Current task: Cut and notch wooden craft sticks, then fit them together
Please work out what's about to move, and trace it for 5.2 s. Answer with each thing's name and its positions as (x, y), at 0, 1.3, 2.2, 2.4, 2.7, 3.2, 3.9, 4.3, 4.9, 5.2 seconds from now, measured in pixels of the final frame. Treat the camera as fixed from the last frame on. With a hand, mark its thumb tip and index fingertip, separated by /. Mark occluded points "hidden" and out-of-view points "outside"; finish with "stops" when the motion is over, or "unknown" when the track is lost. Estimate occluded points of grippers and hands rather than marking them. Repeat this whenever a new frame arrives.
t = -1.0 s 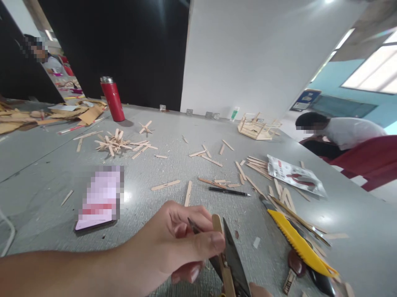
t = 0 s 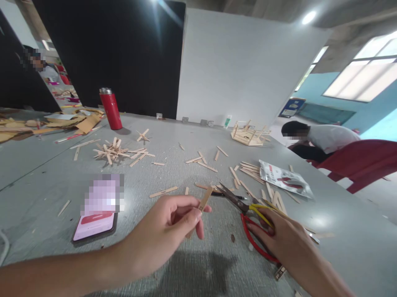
notched wooden craft stick: (200, 210) (199, 261) (199, 268) (198, 268) (199, 265) (200, 250) (199, 251) (197, 249) stops
red and yellow handled scissors: (247, 211) (262, 197) stops
black pen: (227, 196) (227, 196) (227, 196) (227, 196) (227, 196) (229, 193) (239, 219) (237, 240) (236, 246) (237, 249)
left hand: (207, 209)/(209, 226) (195, 253)/(189, 268) (191, 265)/(190, 273) (191, 266)/(188, 271) (192, 265)/(189, 267) (195, 252)/(193, 257) (193, 254)/(187, 258) (192, 248)/(188, 260) (192, 247)/(188, 260) (191, 246)/(186, 257)
right hand: (251, 220)/(252, 211) (268, 224)/(258, 222) (269, 221)/(259, 215) (287, 224)/(274, 221) (262, 203)/(256, 201) (242, 198)/(240, 192) (221, 219)/(223, 230) (199, 246)/(210, 259) (199, 234)/(210, 263) (198, 237)/(210, 265)

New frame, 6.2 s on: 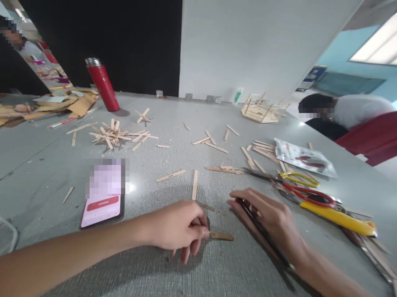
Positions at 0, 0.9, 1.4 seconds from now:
notched wooden craft stick: (214, 235) (216, 236) (218, 206)
black pen: (264, 233) (255, 212) (255, 212)
large yellow utility knife: (334, 216) (317, 209) hidden
left hand: (210, 235)/(203, 244) (212, 237)/(205, 243) (216, 208)/(213, 219)
right hand: (234, 205)/(231, 204) (299, 175)/(298, 172) unknown

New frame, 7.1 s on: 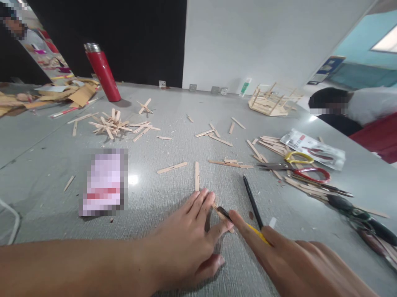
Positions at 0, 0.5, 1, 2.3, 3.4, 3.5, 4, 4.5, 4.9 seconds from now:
notched wooden craft stick: (221, 215) (220, 216) hidden (213, 221) (224, 236) (224, 231) (215, 222) (215, 232) (223, 227)
large yellow utility knife: (256, 233) (266, 235) (287, 184) (255, 188) stops
slim metal and yellow craft knife: hidden hidden hidden (285, 168) (256, 188) (258, 186) (299, 203) (285, 240) (300, 235)
left hand: (224, 259)/(230, 220) (225, 261)/(234, 224) (226, 250)/(227, 240) (225, 261)/(219, 258) (198, 222)/(203, 233) (194, 221)/(201, 231) (193, 218)/(201, 227) (189, 223)/(200, 236) (213, 240)/(210, 246)
right hand: (279, 265)/(234, 220) (276, 239)/(245, 209) (285, 188)/(277, 179) (294, 170)/(279, 173) (260, 196)/(259, 206) (263, 192)/(253, 185) (305, 188)/(271, 185) (231, 226)/(233, 243) (233, 219)/(244, 236)

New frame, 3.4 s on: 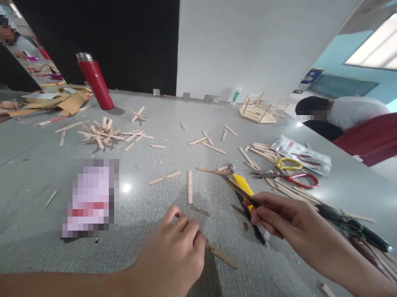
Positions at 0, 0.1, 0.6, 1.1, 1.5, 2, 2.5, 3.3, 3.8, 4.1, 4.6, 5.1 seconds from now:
notched wooden craft stick: (217, 252) (217, 245) (209, 236) (208, 247) (216, 242) (217, 238) (214, 234) (209, 249) (208, 249) (209, 248) (210, 249) (212, 250)
slim metal and yellow craft knife: (248, 197) (250, 196) (289, 214) (278, 253) (293, 248) (286, 254) (276, 253) (281, 269) (278, 264) (276, 258) (271, 246) (268, 240)
left hand: (190, 237)/(196, 248) (186, 236)/(194, 247) (185, 232)/(194, 241) (181, 238)/(192, 252) (206, 257)/(203, 263) (203, 254)/(203, 235) (208, 263)/(212, 266) (221, 271)/(228, 232) (218, 270)/(229, 227) (219, 271)/(224, 231) (220, 273)/(223, 232) (227, 275)/(225, 222)
right hand: (252, 207)/(252, 216) (254, 203)/(245, 195) (294, 198)/(262, 195) (224, 240)/(227, 258) (226, 232)/(238, 250) (222, 227)/(237, 253) (218, 219)/(226, 252) (214, 232)/(225, 262) (215, 228)/(229, 260) (215, 228)/(233, 259) (215, 222)/(229, 256) (216, 217)/(231, 255)

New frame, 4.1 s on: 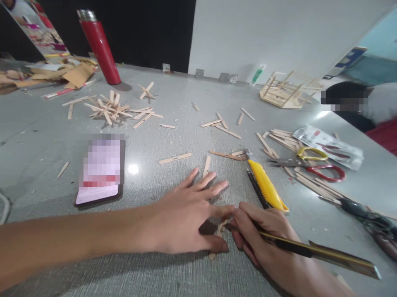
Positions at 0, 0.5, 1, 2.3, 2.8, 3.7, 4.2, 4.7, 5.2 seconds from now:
notched wooden craft stick: (220, 230) (222, 231) (224, 233) (195, 235) (195, 235) (195, 235) (195, 235) (221, 226) (235, 229)
slim metal and yellow craft knife: (301, 249) (296, 236) (294, 230) (303, 234) (240, 229) (227, 237) (245, 232) (325, 264) (320, 247)
left hand: (231, 253)/(238, 216) (233, 255)/(236, 216) (241, 258)/(240, 207) (285, 256)/(305, 221) (255, 234)/(256, 191) (252, 216)/(241, 222) (244, 195)/(241, 197) (230, 256)/(231, 212) (231, 273)/(246, 239)
right hand: (230, 212)/(246, 244) (230, 206)/(243, 240) (232, 202)/(245, 239) (237, 224)/(246, 237) (204, 242)/(220, 264) (198, 241)/(211, 266) (207, 234)/(227, 265) (243, 208)/(255, 238) (247, 204)/(256, 229)

